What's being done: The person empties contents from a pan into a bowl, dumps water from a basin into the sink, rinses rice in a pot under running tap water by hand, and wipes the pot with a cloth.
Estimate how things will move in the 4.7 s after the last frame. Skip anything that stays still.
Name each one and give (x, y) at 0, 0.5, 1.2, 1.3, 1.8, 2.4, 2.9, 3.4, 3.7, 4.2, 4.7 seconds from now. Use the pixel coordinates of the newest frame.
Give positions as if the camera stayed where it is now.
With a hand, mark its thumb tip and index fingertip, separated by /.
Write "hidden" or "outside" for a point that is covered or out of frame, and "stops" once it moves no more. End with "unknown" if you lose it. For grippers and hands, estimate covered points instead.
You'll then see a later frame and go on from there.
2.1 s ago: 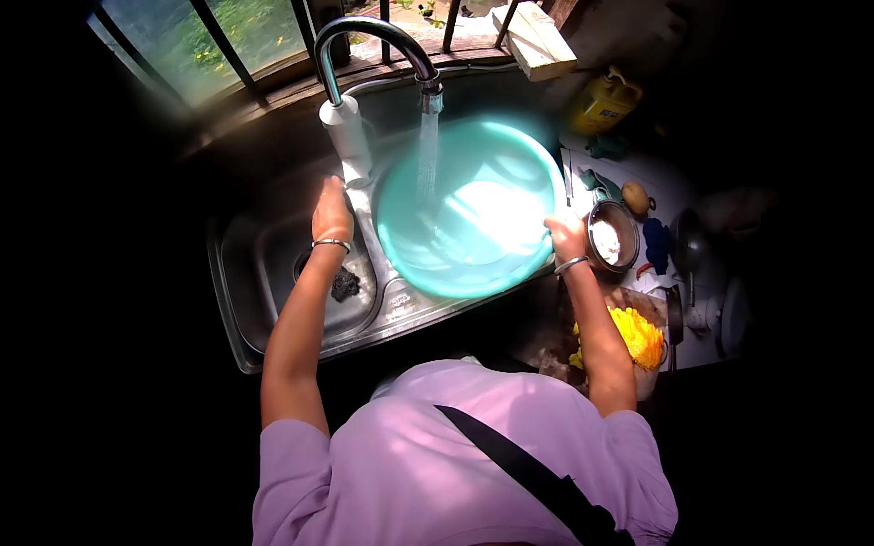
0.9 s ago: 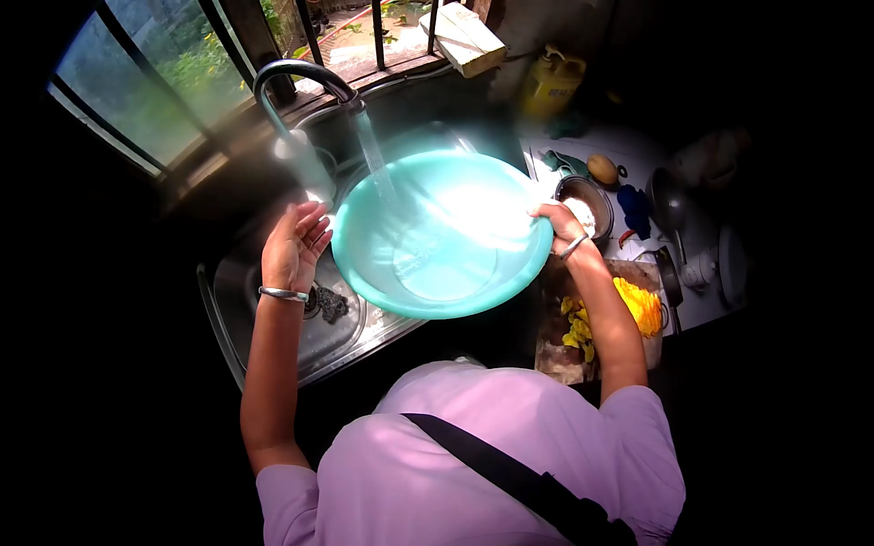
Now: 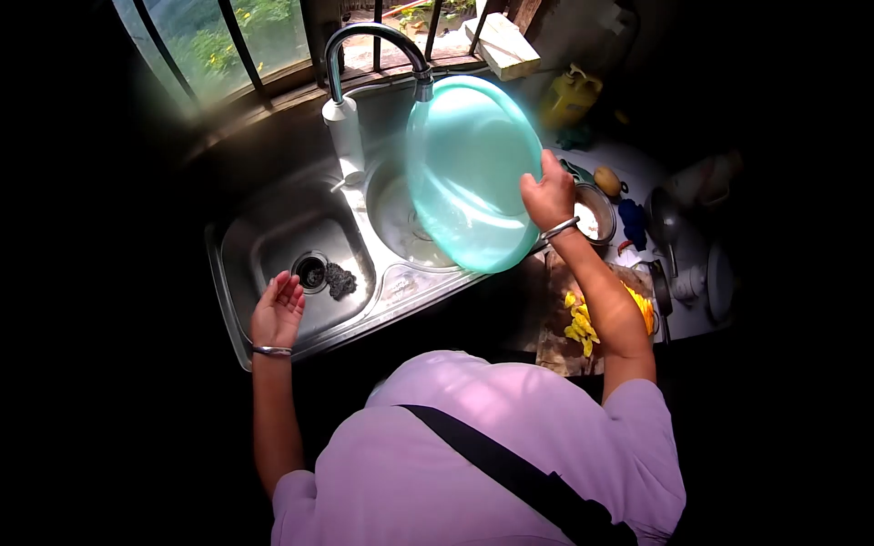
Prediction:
teal plastic basin: (474, 173) (481, 171) (455, 198) stops
dark metal rice pot: (593, 216) (593, 216) (593, 216) (591, 215) (597, 210) (497, 204) (453, 234) (462, 234) (458, 231) (440, 182) (422, 153)
left hand: (273, 279)/(284, 274) (270, 309)/(278, 303) (309, 291)/(317, 287) (319, 283)/(328, 280) (362, 256)/(369, 255) (480, 243)/(430, 204) (419, 232)/(381, 159) (438, 246)/(438, 222) (446, 243)/(444, 226) (393, 215)/(394, 213) (328, 295)/(333, 294)
right hand: (532, 172)/(537, 162) (539, 176)/(547, 169) (598, 235)/(601, 243) (600, 231)/(599, 240) (608, 231)/(608, 231) (538, 222)/(535, 219) (498, 241)/(493, 238) (499, 239)/(496, 239) (495, 235)/(494, 237) (477, 187)/(474, 189) (455, 158)/(453, 159)

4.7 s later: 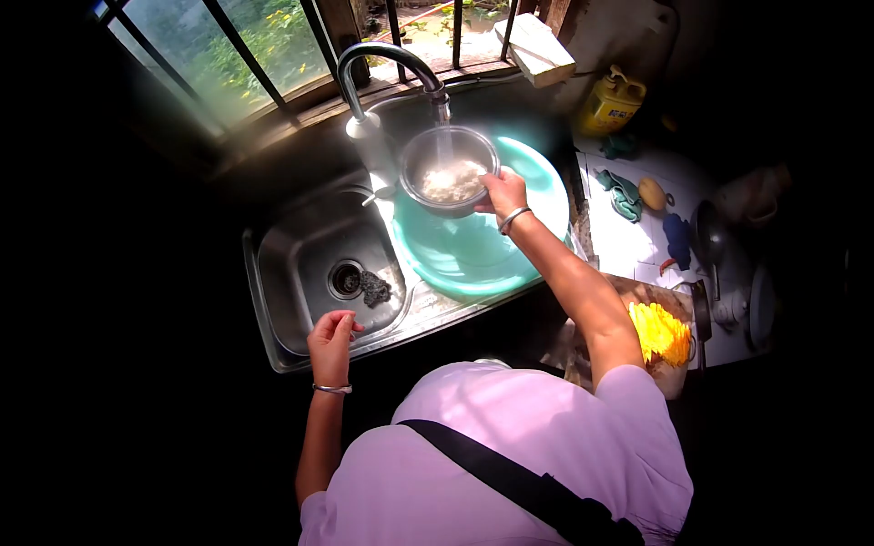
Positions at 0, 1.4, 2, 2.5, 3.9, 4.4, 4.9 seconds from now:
dark metal rice pot: (449, 171) (463, 175) (468, 184) (469, 193) (520, 207) stops
left hand: (349, 315)/(354, 315) (457, 150)/(451, 149) (425, 192)/(405, 175) (440, 195)/(434, 197) (393, 195)/(392, 190) (346, 192)/(342, 190) (344, 264)/(341, 255)
right hand: (483, 176)/(481, 176) (494, 185)/(491, 187) (503, 193)/(501, 196) (504, 199)/(501, 201) (559, 218)/(559, 217) stops

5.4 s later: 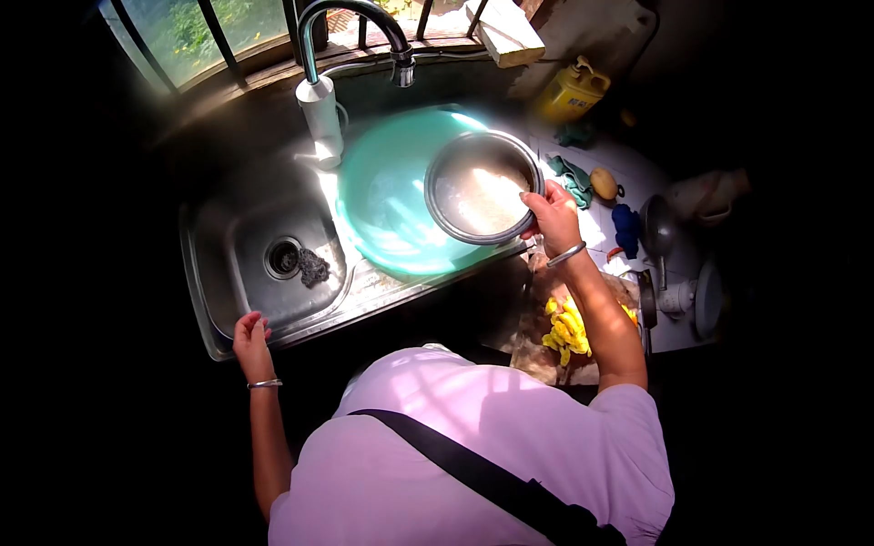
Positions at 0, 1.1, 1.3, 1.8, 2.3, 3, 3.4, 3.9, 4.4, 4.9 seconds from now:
dark metal rice pot: (483, 187) (479, 182) (480, 182) (485, 180) (488, 175) (488, 172) (488, 170) (489, 169) (496, 163) (469, 167)
left hand: (257, 321)/(257, 314) (241, 343)/(242, 336) (240, 343)/(242, 336) (240, 340)/(241, 335) (242, 340)/(245, 335) (245, 339)/(247, 335) (246, 337)/(247, 333) (246, 334)/(249, 330) (250, 309)/(252, 305) (276, 209)/(279, 208)
right hand: (525, 193)/(531, 199) (521, 181)/(530, 190) (522, 178)/(532, 188) (527, 174)/(537, 182) (530, 169)/(538, 174) (530, 161)/(537, 161) (532, 157)/(536, 153) (532, 152)/(543, 153) (545, 154)/(555, 157) (507, 184)/(507, 184)

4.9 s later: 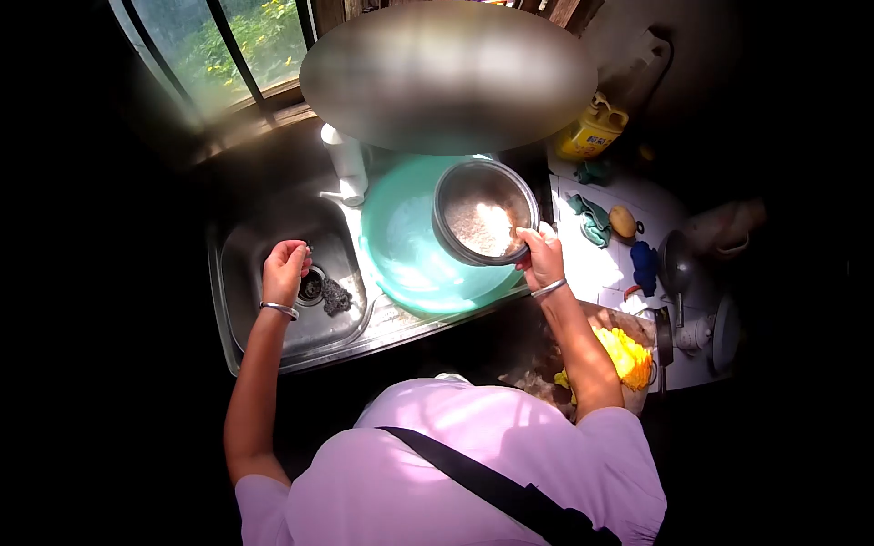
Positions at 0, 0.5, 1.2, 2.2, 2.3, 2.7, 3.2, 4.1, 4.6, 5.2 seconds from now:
dark metal rice pot: (485, 212) (445, 187) (443, 180) (423, 192) (422, 191) (420, 184) stops
left hand: (301, 244)/(304, 243) (330, 182)/(335, 189) (316, 227)/(326, 235) (260, 345)/(273, 344) (257, 347)/(269, 345) (256, 356)/(265, 353) (254, 355)/(262, 353) (267, 342)/(274, 341) (314, 229)/(313, 227) (326, 209)/(326, 207)
right hand: (520, 229)/(521, 228) (483, 196)/(484, 200) (480, 189)/(479, 191) (455, 205)/(452, 209) (453, 204)/(452, 208) (453, 195)/(454, 200) (455, 196)/(456, 199) (456, 193)/(458, 194) stops

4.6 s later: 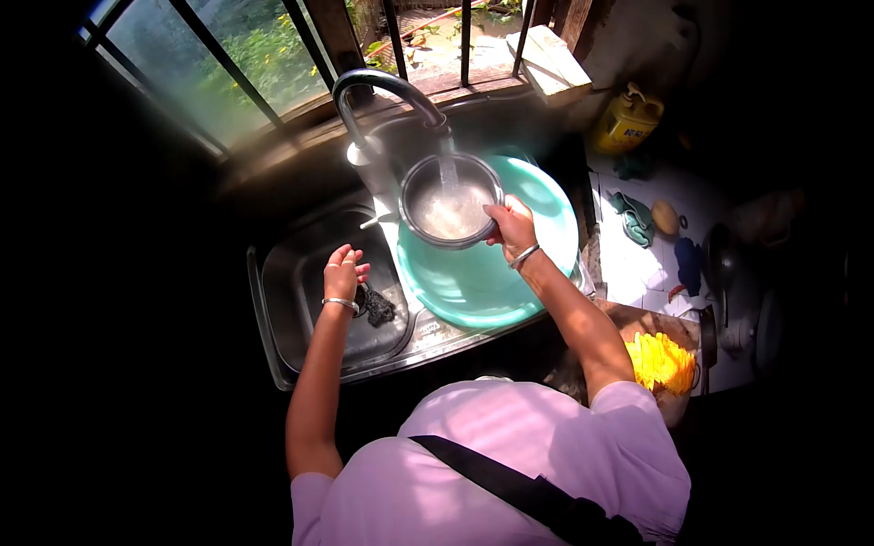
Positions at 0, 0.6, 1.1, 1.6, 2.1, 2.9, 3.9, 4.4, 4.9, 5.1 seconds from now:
dark metal rice pot: (452, 199) (456, 199) (456, 202) (467, 207) (469, 218) (470, 248) (476, 252) (479, 279) (529, 430) (578, 484)
left hand: (350, 248)/(350, 245) (361, 227)/(362, 223) (364, 235)/(365, 223) (362, 234)/(347, 226) (356, 311)/(360, 303) (472, 288)/(476, 287) (461, 271)/(476, 261) (472, 278)/(483, 269) (471, 423)/(485, 415) (473, 428)/(482, 418)
right hand: (487, 206)/(490, 209) (492, 205)/(494, 206) (492, 208)/(493, 209) (501, 215)/(504, 217) (506, 226)/(510, 231) (513, 254)/(518, 259) (518, 256)/(525, 261) (519, 288)/(524, 293) (553, 451)/(552, 452) (588, 505)/(587, 504)

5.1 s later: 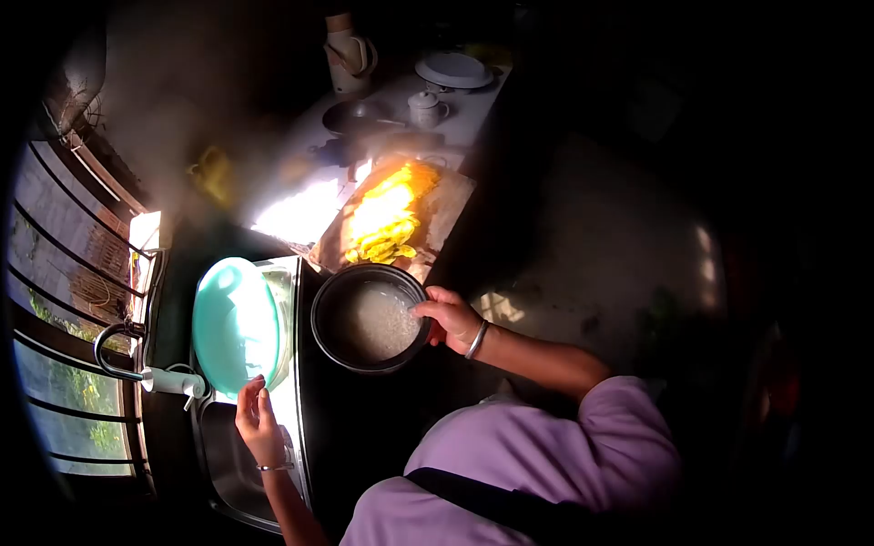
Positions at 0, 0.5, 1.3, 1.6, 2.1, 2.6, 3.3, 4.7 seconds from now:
dark metal rice pot: (370, 318) (626, 229) (680, 179) (674, 148) (644, 95) (612, 60) (578, 34) (530, 13)
pale pink cloth: hidden hidden (522, 50) (522, 50) (522, 50) (522, 50) (522, 50) (521, 31)
left hand: (262, 393)/(261, 383) (444, 309)/(438, 307) (559, 163)/(556, 159) (566, 138)/(565, 135) (553, 104)/(549, 104) (537, 69)/(536, 69) (515, 62)/(512, 62) (526, 28)/(527, 28)
right hand: (412, 308)/(417, 308) (648, 241)/(653, 245) (693, 193)/(695, 196) (687, 159)/(688, 162) (656, 103)/(658, 105) (623, 64)/(625, 65) (587, 35)/(588, 36) (539, 12)/(541, 13)

